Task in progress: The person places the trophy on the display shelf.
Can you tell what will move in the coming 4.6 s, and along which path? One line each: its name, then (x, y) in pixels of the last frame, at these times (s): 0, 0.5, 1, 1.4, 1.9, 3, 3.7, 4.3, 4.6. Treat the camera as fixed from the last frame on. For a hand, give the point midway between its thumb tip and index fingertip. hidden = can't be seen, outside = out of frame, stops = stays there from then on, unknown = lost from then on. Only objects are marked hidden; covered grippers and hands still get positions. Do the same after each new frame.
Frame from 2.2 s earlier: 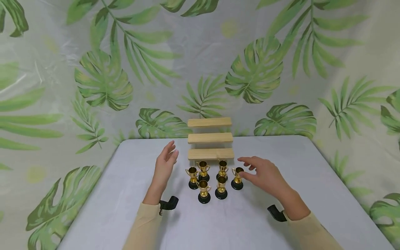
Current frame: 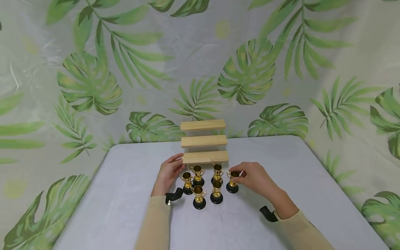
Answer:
small gold trophy with black base: (233, 183) (233, 183) (233, 182) (233, 183) (232, 182) (234, 174) (224, 156) (213, 137) (209, 133)
right hand: (233, 176) (233, 176) (232, 176) (233, 176) (232, 176) (235, 166) (228, 149) (216, 131) (212, 127)

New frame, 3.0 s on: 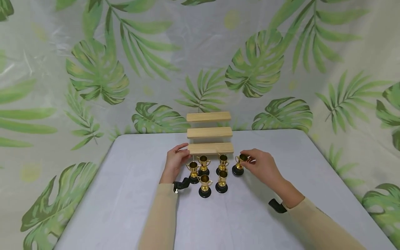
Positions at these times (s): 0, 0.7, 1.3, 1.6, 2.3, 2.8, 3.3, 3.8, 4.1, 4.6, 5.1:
small gold trophy with black base: (240, 165) (231, 148) (220, 129) (216, 125) (209, 121) (203, 117) (201, 113) (199, 114) (197, 113) stops
right hand: (241, 157) (235, 141) (223, 123) (219, 119) (211, 114) (204, 111) (202, 106) (200, 106) (197, 104) stops

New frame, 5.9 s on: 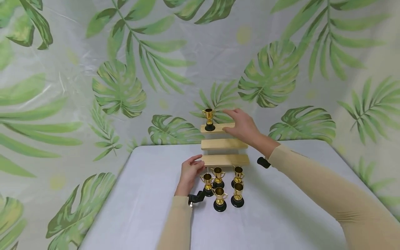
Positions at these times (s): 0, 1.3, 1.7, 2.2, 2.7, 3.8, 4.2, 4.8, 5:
right hand: (224, 120) (242, 157) (242, 165) (242, 166) (239, 169) stops

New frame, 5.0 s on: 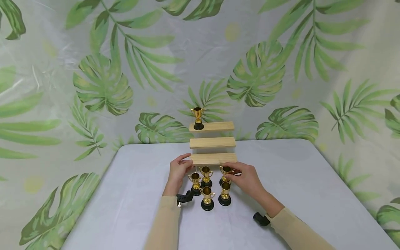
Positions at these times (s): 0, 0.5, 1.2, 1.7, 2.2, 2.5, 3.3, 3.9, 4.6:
small gold trophy with black base: (226, 175) (226, 175) (225, 176) (225, 172) (223, 168) (223, 165) (220, 154) (218, 146) (217, 138)
right hand: (226, 170) (226, 170) (225, 171) (226, 165) (224, 161) (225, 158) (222, 146) (220, 139) (219, 130)

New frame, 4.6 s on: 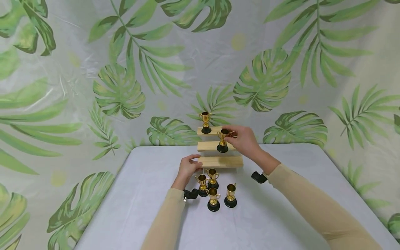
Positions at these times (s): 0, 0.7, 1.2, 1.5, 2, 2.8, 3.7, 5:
small gold trophy with black base: (223, 141) (223, 130) (223, 123) (222, 121) (220, 122) stops
right hand: (225, 133) (224, 123) (225, 115) (224, 113) (221, 114) (220, 115) (227, 113) (230, 141)

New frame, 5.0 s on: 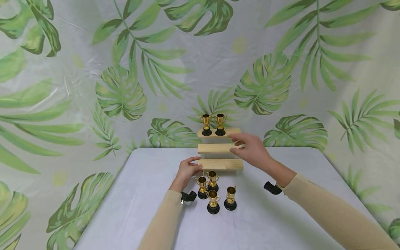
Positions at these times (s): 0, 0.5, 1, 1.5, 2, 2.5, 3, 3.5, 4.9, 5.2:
small gold trophy with black base: (231, 199) (231, 199) (231, 199) (231, 199) (231, 199) (231, 199) (231, 199) (231, 200) (235, 193) (236, 191)
right hand: (230, 143) (233, 156) (237, 169) (235, 183) (231, 188) (230, 190) (230, 191) (231, 193) (236, 185) (236, 182)

